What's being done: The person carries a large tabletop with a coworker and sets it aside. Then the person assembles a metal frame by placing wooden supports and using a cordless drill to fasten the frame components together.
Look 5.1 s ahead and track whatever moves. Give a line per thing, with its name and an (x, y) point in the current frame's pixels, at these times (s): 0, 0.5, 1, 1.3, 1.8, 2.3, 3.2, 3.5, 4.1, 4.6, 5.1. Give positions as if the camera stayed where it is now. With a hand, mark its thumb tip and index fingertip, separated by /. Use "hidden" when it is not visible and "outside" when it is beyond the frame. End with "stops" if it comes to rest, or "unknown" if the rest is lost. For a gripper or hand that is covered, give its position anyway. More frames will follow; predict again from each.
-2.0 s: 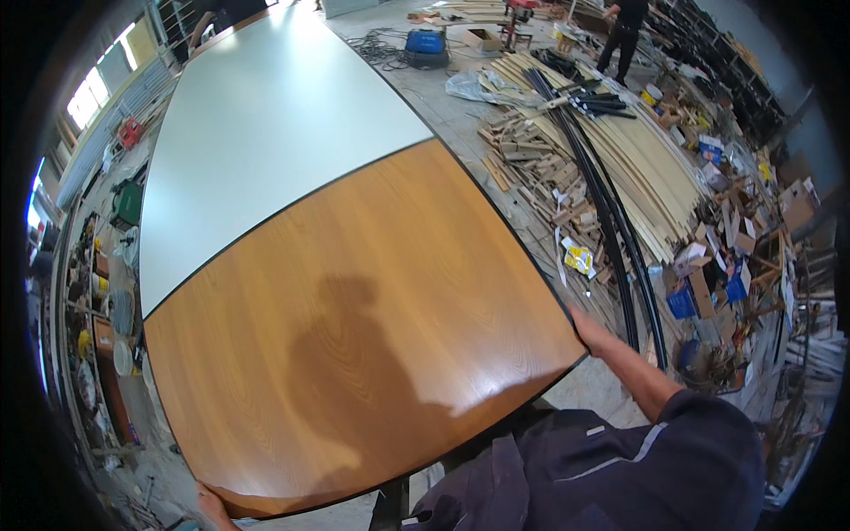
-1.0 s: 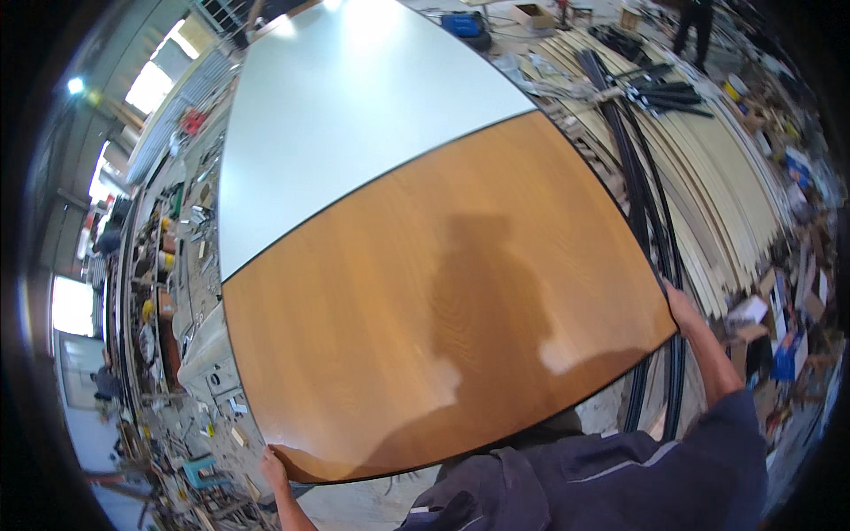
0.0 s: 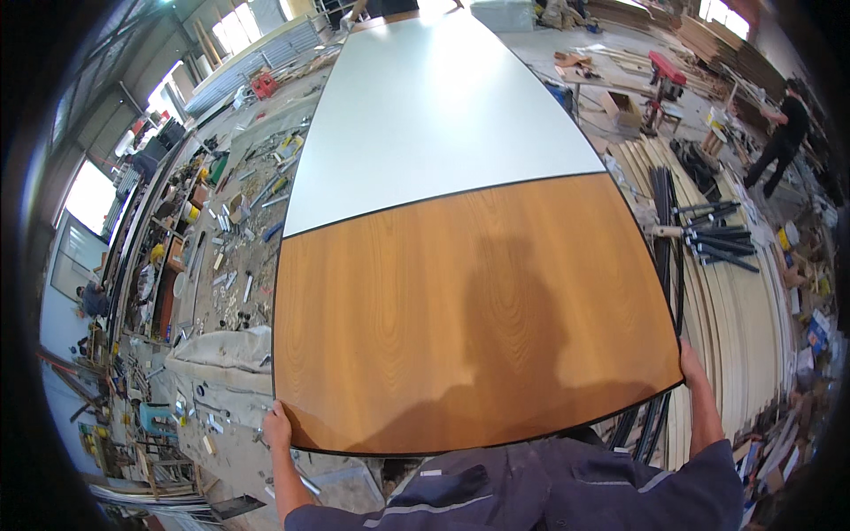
large white and wood-grain tabletop: (449, 219) (449, 139) (431, 89) (427, 72) (432, 48) (409, 42) (385, 28) (375, 29) (356, 29) (341, 26) (320, 34)
left hand: (276, 401)/(278, 416) (291, 314)/(291, 330) (301, 221)/(301, 238) (294, 188)/(293, 206) (337, 146)/(335, 159) (351, 120)/(349, 131) (373, 70)/(377, 78) (371, 67)/(374, 75) (362, 59)/(366, 65) (355, 51)/(357, 55) (334, 57)/(336, 61)
right hand: (682, 338)/(671, 343) (658, 229)/(648, 243) (612, 146)/(609, 157) (577, 116)/(576, 128) (558, 70)/(559, 79) (523, 50)/(528, 59) (474, 18)/(477, 25) (456, 17)/(458, 22) (422, 13)/(425, 18) (397, 8)/(400, 12) (376, 13)/(379, 16)

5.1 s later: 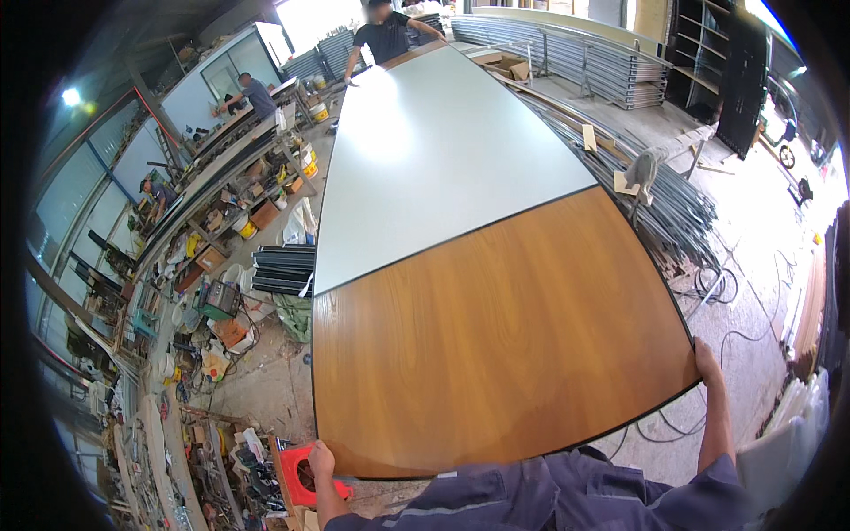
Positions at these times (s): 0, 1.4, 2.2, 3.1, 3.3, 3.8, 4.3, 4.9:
large white and wood-grain tabletop: (458, 247) (420, 100) (403, 78) (397, 61) (395, 59) (400, 52) (403, 46) (407, 44)
left hand: (319, 444)/(321, 449) (329, 199)/(329, 210) (335, 149)/(334, 154) (334, 109)/(333, 113) (334, 105)/(333, 109) (342, 88)/(340, 92) (354, 79)/(352, 84) (361, 69)/(358, 74)
right hand: (698, 339)/(692, 349) (550, 120)/(557, 130) (499, 81)/(505, 88) (458, 63)/(462, 69) (452, 61)/(456, 67) (444, 54)/(447, 59) (442, 45)/(444, 50) (437, 43)/(438, 47)

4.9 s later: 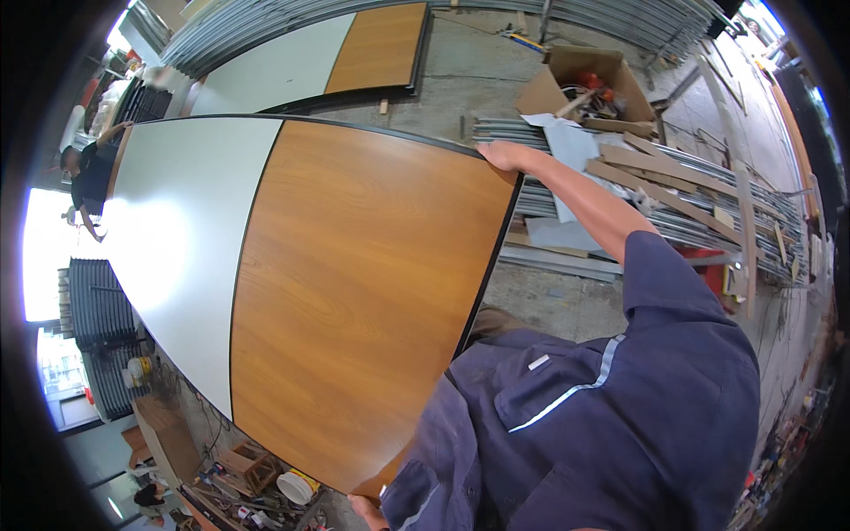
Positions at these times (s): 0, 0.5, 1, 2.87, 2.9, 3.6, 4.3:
large white and wood-grain tabletop: (272, 252) (217, 205) (194, 172) (295, 28) (292, 30) (337, 43) (350, 52)
left hand: (352, 484)/(363, 488) (286, 429)/(300, 436) (240, 388)/(255, 399) (316, 130)/(328, 149) (315, 128)/(326, 147) (377, 95)/(385, 110) (387, 100)/(396, 115)
right hand: (477, 146)/(489, 163) (371, 90)/(386, 104) (317, 71)/(331, 83) outside outside outside outside/(430, 2)

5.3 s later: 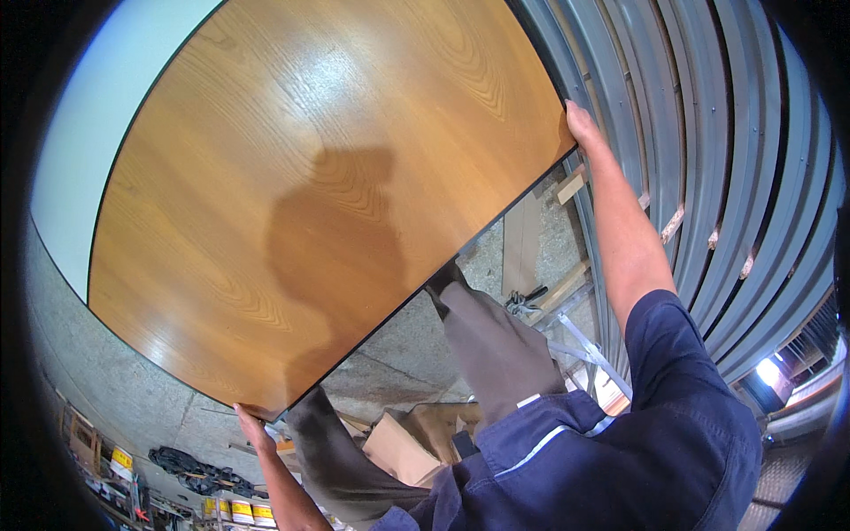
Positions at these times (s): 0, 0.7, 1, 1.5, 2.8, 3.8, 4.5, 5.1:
large white and wood-grain tabletop: (239, 146) (254, 161) (252, 168) (252, 171) (241, 183) (247, 171) (253, 161) (271, 143)
left hand: (233, 405)/(240, 399) (230, 396)/(238, 394) (230, 393)/(237, 391) (229, 388)/(235, 385) (224, 388)/(233, 386) (221, 381)/(229, 380) (217, 381)/(225, 379) (211, 377)/(216, 378)
right hand: (567, 97)/(565, 110) (567, 101)/(566, 115) (567, 103)/(567, 116) (567, 101)/(568, 114) (569, 97)/(573, 112) (563, 90)/(564, 102) (550, 106)/(544, 112) (542, 99)/(535, 112)

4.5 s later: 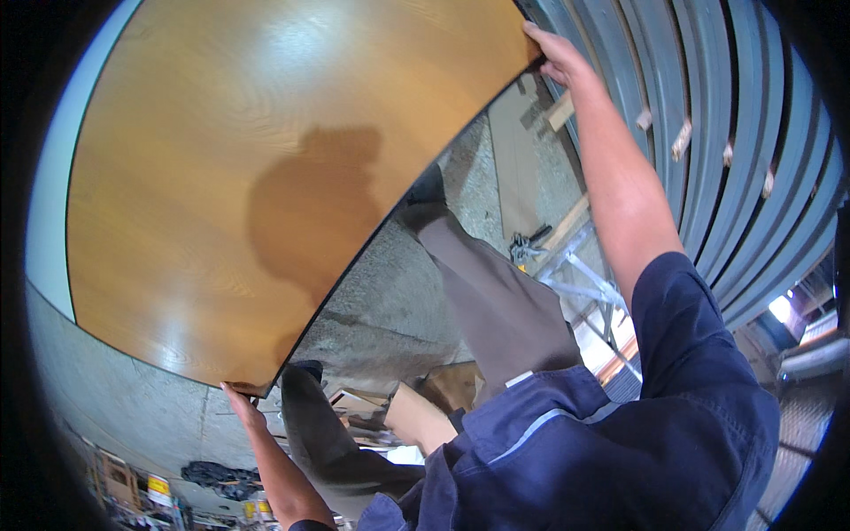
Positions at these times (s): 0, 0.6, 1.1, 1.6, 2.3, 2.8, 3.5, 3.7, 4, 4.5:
large white and wood-grain tabletop: (212, 146) (235, 122) (220, 137) (216, 140) (213, 178) (209, 190) (209, 190) (203, 195) (187, 214) hidden
right hand: (522, 24)/(517, 34) (511, 18)/(507, 35) (524, 19)/(512, 30) (518, 26)/(516, 40) (520, 4)/(516, 14) (523, 4)/(521, 17) (523, 5)/(522, 12) (518, 5)/(521, 11) (527, 16)/(533, 17) (506, 147)/(508, 160)

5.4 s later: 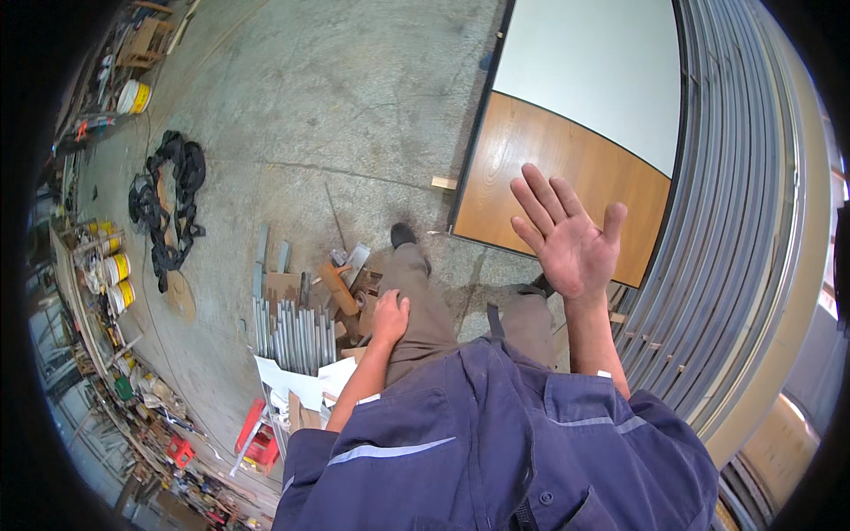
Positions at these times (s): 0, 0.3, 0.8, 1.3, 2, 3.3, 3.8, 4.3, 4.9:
left hand: (404, 301)/(395, 290) (397, 327)/(394, 324) (463, 402)/(465, 403) (512, 417)/(515, 415) (542, 450)/(549, 439) (464, 527)/(465, 521) outside outside outside
right hand: (628, 203)/(557, 171) (578, 224)/(459, 201) (540, 421)/(531, 416) (442, 479)/(425, 495) (427, 444)/(433, 434) (374, 522)/(378, 519) (389, 530)/(391, 528) outside outside

